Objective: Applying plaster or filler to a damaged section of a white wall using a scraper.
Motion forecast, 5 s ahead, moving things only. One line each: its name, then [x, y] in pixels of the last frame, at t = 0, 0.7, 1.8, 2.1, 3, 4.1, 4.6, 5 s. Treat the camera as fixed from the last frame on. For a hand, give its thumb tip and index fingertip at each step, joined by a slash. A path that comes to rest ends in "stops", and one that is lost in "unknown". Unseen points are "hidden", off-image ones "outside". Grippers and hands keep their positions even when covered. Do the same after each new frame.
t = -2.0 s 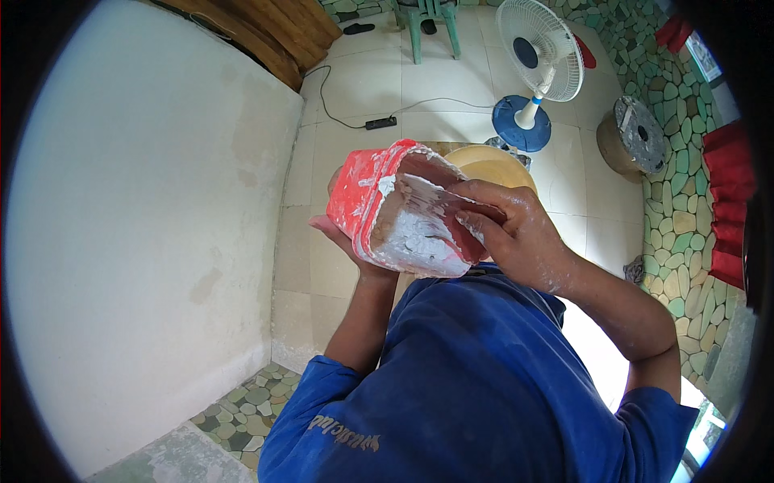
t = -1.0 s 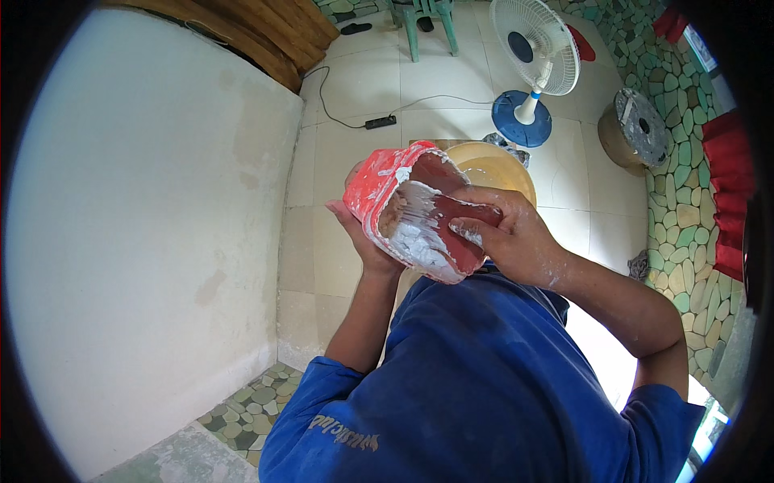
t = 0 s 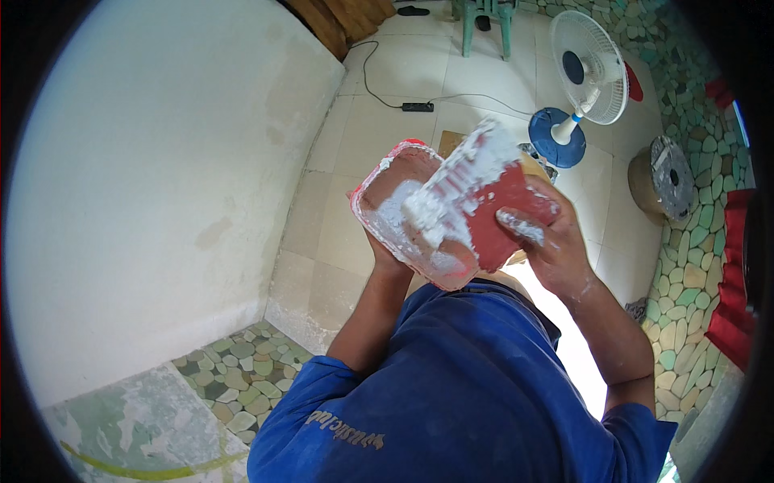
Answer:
red plastic plaster tub: [411, 214] [364, 293] [330, 366] [338, 357] [287, 331] [228, 340] [222, 303] [215, 275]
red plastic scraper: [479, 199] [339, 329] [314, 364] [327, 351] [268, 310] [212, 324] [215, 277] [236, 222]
left hand: [355, 201]/[401, 171] [339, 275]/[364, 245] [290, 366]/[299, 337] [293, 360]/[311, 327] [259, 350]/[267, 315] [216, 348]/[216, 329] [209, 300]/[217, 286] [212, 265]/[222, 256]
right hand: [502, 216]/[496, 188] [363, 345]/[342, 325] [318, 371]/[306, 349] [330, 359]/[325, 335] [272, 312]/[266, 299] [211, 323]/[212, 316] [216, 280]/[218, 271] [237, 225]/[242, 218]

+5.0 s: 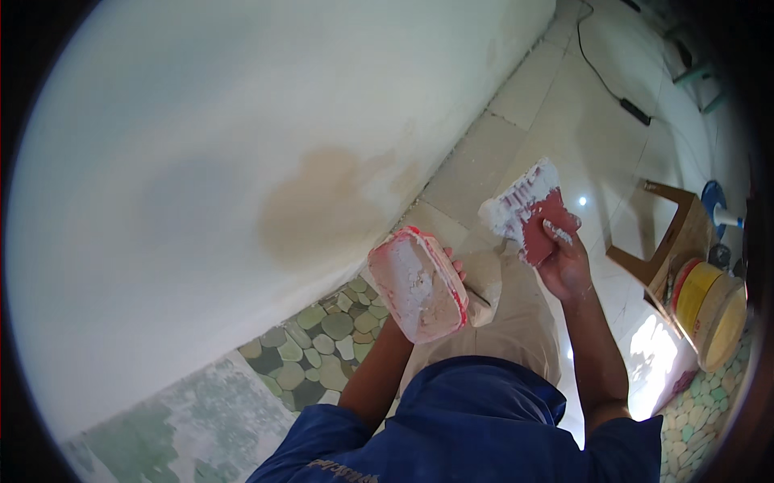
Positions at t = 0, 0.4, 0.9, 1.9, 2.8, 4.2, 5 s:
red plastic plaster tub: [417, 285] [410, 275] [400, 279] [391, 280] stops
red plastic scraper: [531, 211] [490, 192] [436, 142] [436, 147] [456, 120] [404, 150] [403, 151]
left hand: [409, 261]/[438, 249] [393, 242]/[437, 247] [389, 250]/[423, 255] [378, 248]/[418, 263] stops
right hand: [546, 225]/[540, 207] [493, 196]/[493, 192] [432, 156]/[440, 140] [439, 164]/[438, 148] [460, 132]/[462, 119] [401, 169]/[409, 151] [410, 172]/[409, 154]

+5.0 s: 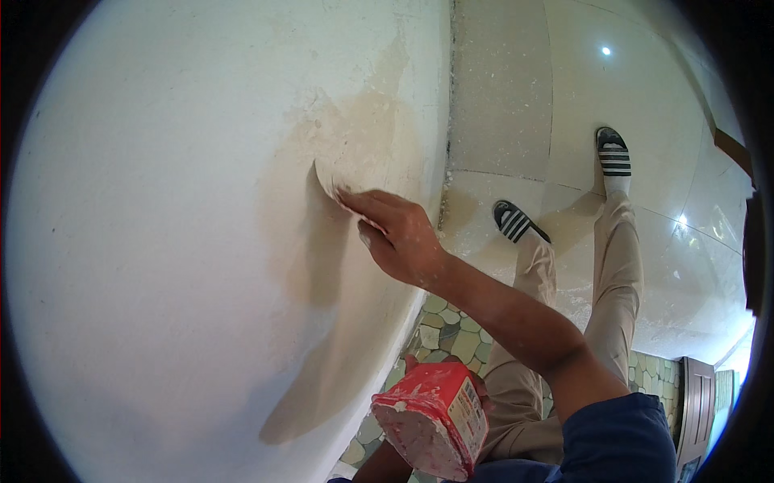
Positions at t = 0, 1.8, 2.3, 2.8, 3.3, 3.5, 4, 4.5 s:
red plastic plaster tub: [432, 419] hidden hidden hidden [436, 416] [427, 415] [428, 413] [401, 400]
red plastic scraper: [334, 188] [358, 151] [369, 121] [340, 149] [378, 142] [380, 193] [365, 172] [357, 190]
right hand: [376, 210]/[348, 185] [389, 168]/[368, 150] [401, 144]/[378, 126] [370, 157]/[348, 148] [394, 164]/[380, 144] [409, 199]/[391, 180] [394, 181]/[375, 168] [390, 199]/[371, 178]

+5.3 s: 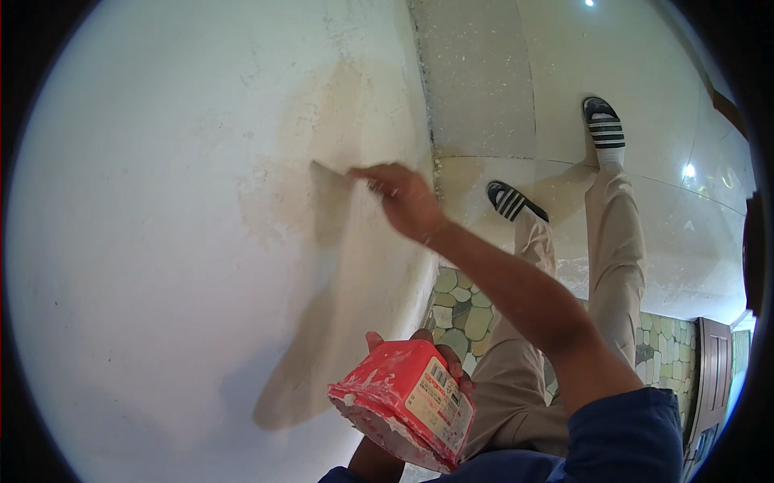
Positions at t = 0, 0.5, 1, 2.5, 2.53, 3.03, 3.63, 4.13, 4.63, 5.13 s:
red plastic plaster tub: [403, 403] [406, 402] [425, 404] [383, 446] [385, 453] [413, 467] outside [412, 469] [351, 444] [293, 417]
red plastic scraper: [340, 175] [319, 197] [339, 212] outside outside outside outside [316, 469] [257, 260] [290, 191]
left hand: [369, 336]/[423, 354] [382, 336]/[428, 355] [391, 352]/[438, 366] [339, 430]/[345, 417] [339, 436]/[345, 423] [390, 462]/[385, 448] outside [398, 474]/[395, 455] [340, 437]/[333, 420] [283, 420]/[294, 398]
right hand: [379, 182]/[354, 162] [360, 194]/[342, 179] [371, 217]/[346, 209] unknown

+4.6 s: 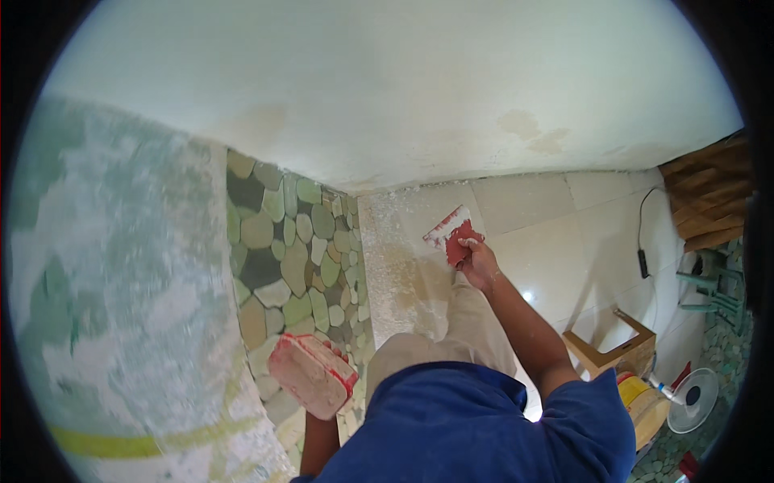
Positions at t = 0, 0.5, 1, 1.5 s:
red plastic plaster tub: [313, 374] [282, 309] [259, 311] [277, 279]
red plastic scraper: [455, 234] [404, 182] [415, 158] [416, 174]
left hand: [294, 360]/[316, 342] [264, 301]/[287, 291] [238, 298]/[263, 288] [253, 262]/[288, 264]
right hand: [459, 241]/[455, 234] [407, 173]/[408, 171] [406, 155]/[423, 151] [413, 178]/[416, 172]

